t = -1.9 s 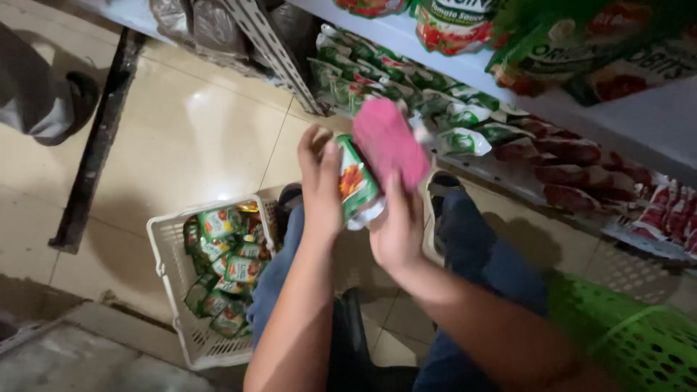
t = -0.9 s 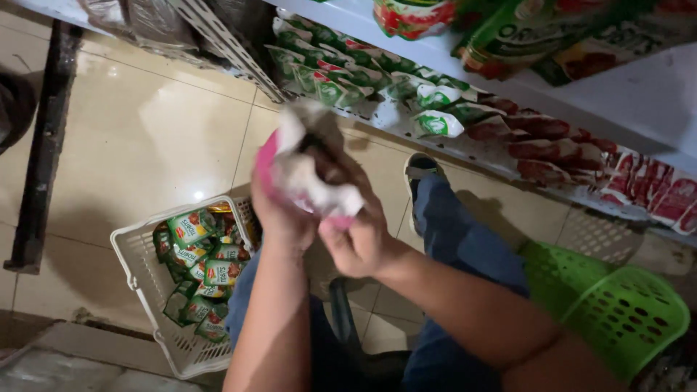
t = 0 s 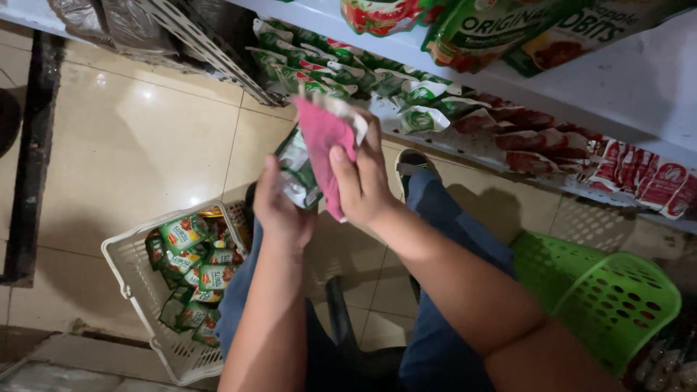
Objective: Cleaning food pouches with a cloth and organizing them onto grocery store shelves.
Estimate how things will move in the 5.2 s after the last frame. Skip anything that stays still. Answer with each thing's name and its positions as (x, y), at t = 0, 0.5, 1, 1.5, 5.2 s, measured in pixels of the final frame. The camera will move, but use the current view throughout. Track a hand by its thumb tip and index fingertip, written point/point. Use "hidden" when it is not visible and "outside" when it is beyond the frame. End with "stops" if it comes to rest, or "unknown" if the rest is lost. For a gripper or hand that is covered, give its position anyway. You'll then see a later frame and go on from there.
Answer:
pink and white cloth: (329, 147) (322, 159) (328, 144) (331, 139) (308, 129)
left hand: (265, 160)/(296, 145) (249, 157)/(299, 139) (275, 158)/(306, 140) (302, 169)/(309, 141) (283, 172)/(313, 153)
right hand: (339, 151)/(322, 126) (319, 175)/(310, 139) (330, 144)/(327, 162) (339, 139)/(340, 168) (294, 193)/(288, 116)

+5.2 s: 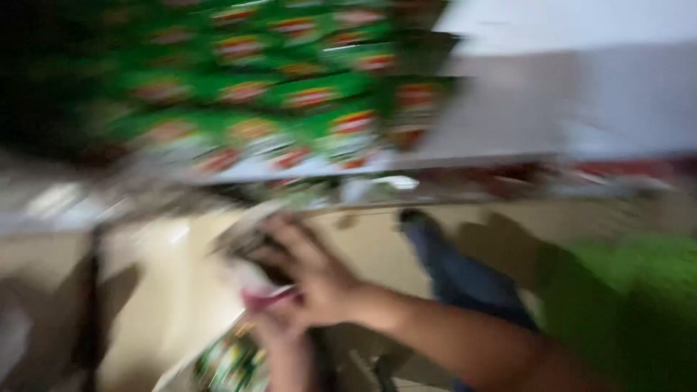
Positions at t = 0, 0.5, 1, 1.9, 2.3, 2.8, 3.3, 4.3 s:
green pineapple tidbits pouch: hidden hidden (297, 280) (280, 266) (281, 235) (290, 250) (290, 244) (287, 244)
pink and white cloth: (257, 261) (282, 269) (286, 252) (320, 216) (331, 267) (341, 268) stops
left hand: (270, 288)/(291, 265) (264, 273)/(289, 250) (269, 278)/(291, 259) (236, 281)/(260, 245) (260, 264)/(256, 238) (289, 252)/(285, 255) (292, 252)/(287, 252) (297, 253)/(290, 254)
right hand: (259, 310)/(237, 260) (289, 304)/(289, 263) (301, 275)/(282, 232) (318, 217)/(328, 198) (318, 245)/(304, 230) (310, 258)/(308, 250) (306, 248)/(319, 257) (300, 245)/(311, 253)

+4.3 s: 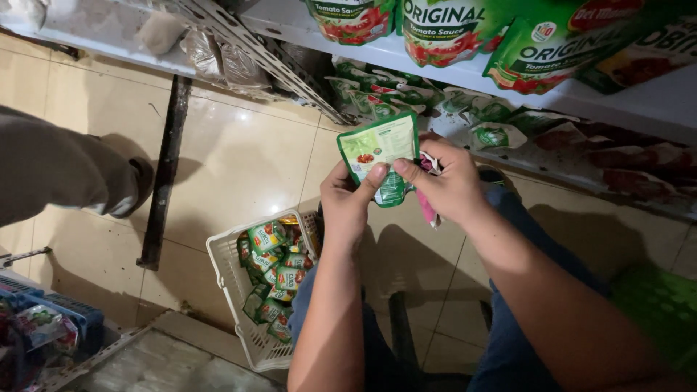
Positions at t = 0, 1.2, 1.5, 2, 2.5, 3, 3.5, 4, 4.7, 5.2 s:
green pineapple tidbits pouch: (381, 154) (390, 167) (387, 167) (380, 165) (385, 155) (378, 169) (376, 171) (361, 165) (388, 176) (362, 168)
pink and white cloth: (428, 196) (438, 145) (437, 160) (434, 182) (426, 183) (409, 172) (405, 165) (369, 208) (414, 158) (387, 183)
left hand: (389, 167)/(378, 165) (394, 179)/(378, 171) (391, 179)/(375, 172) (385, 174)/(370, 171) (374, 168)/(379, 146) (361, 171)/(368, 147) (341, 173)/(358, 166) (313, 172)/(343, 165) (347, 177)/(383, 144) (323, 175)/(350, 134)
right hand: (397, 159)/(404, 171) (464, 116)/(438, 103) (437, 136)/(426, 122) (432, 149)/(415, 142) (445, 144)/(405, 137) (408, 163)/(401, 154) (398, 165)/(398, 151) (367, 230)/(363, 214) (407, 161)/(408, 145) (373, 206)/(372, 172)

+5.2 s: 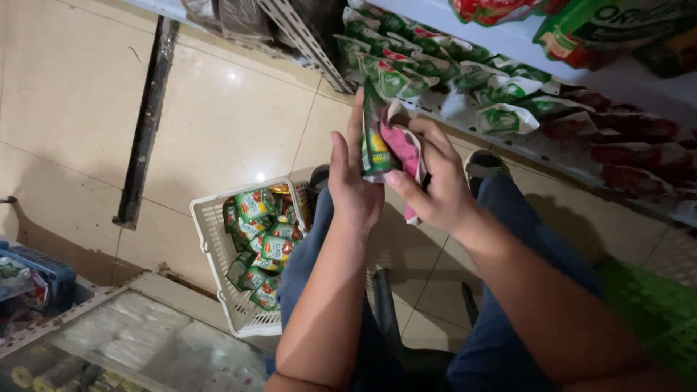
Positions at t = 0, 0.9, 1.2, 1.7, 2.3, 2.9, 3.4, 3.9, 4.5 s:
green pineapple tidbits pouch: (375, 131) (374, 132) (376, 128) (384, 126) (363, 120) (389, 139) (400, 131) (410, 129) (356, 98)
pink and white cloth: (404, 150) (406, 151) (404, 149) (418, 142) (414, 133) (409, 111) (429, 106) (448, 148) (365, 155)
left hand: (332, 135)/(363, 91) (357, 130)/(351, 99) (359, 141)/(351, 110) (360, 143)/(363, 101) (359, 122)/(358, 116) (347, 127)/(396, 112) (374, 137)/(389, 99) (394, 133)/(359, 103) (321, 125)/(352, 106)
right hand: (386, 174)/(388, 136) (388, 166)/(397, 145) (396, 166)/(402, 143) (409, 163)/(419, 147) (408, 134)/(404, 118) (412, 133)/(404, 98) (436, 123)/(417, 99) (488, 95)/(449, 87) (378, 214)/(358, 152)

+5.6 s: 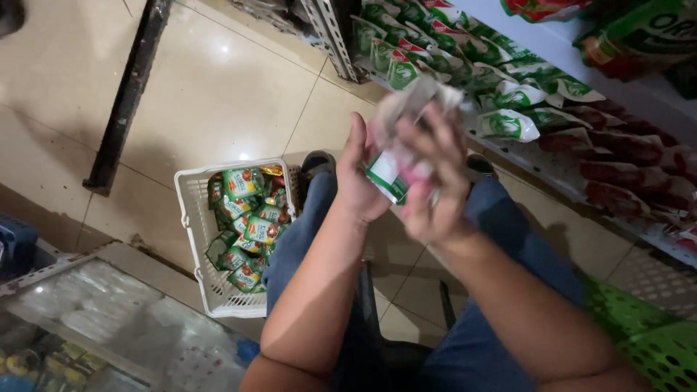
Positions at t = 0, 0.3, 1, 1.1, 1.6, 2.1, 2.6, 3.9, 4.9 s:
green pineapple tidbits pouch: (387, 169) (421, 113) (416, 129) (413, 113) (427, 111) (424, 149) (408, 125) (415, 128) (410, 132)
pink and white cloth: (416, 125) (373, 162) (357, 187) (363, 169) (382, 166) (471, 117) (462, 136) (472, 132) (467, 134)
left hand: (346, 116)/(407, 109) (352, 123)/(436, 109) (347, 118)/(417, 112) (355, 120)/(424, 122) (363, 119)/(422, 133) (408, 164)/(434, 113) (380, 156)/(403, 97) (359, 143)/(403, 89) (347, 139)/(401, 91)
right hand: (414, 184)/(398, 128) (390, 229)/(355, 191) (363, 247)/(336, 209) (377, 236)/(345, 195) (410, 231)/(370, 181) (487, 129)/(464, 121) (433, 154)/(432, 102) (417, 188)/(428, 115) (409, 190)/(423, 120)

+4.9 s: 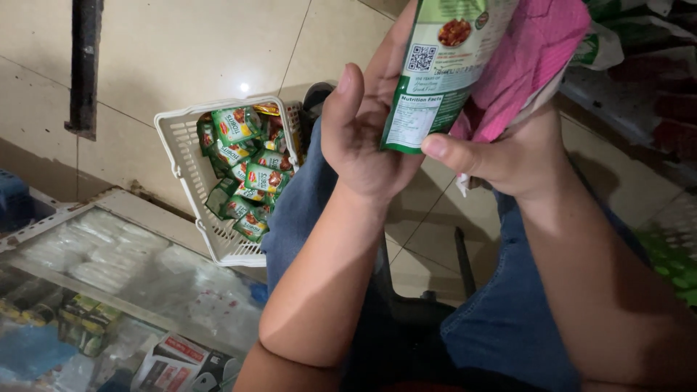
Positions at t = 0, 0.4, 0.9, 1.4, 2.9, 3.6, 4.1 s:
green pineapple tidbits pouch: (441, 63) (440, 61) (439, 59) (440, 60) (419, 48) stops
pink and white cloth: (528, 63) (531, 64) (527, 65) (525, 66) (551, 54) (515, 80) (496, 89)
left hand: (351, 75)/(429, 2) (350, 67)/(419, 8) (351, 67)/(420, 6) (354, 67)/(422, 10) (323, 51)/outside (349, 51)/outside (363, 56)/outside
right hand: (435, 147)/(462, 42) (437, 143)/(468, 27) (437, 139)/(460, 33) (434, 137)/(457, 46) (507, 72)/(523, 10) (480, 85)/(497, 36) (466, 105)/(476, 46)

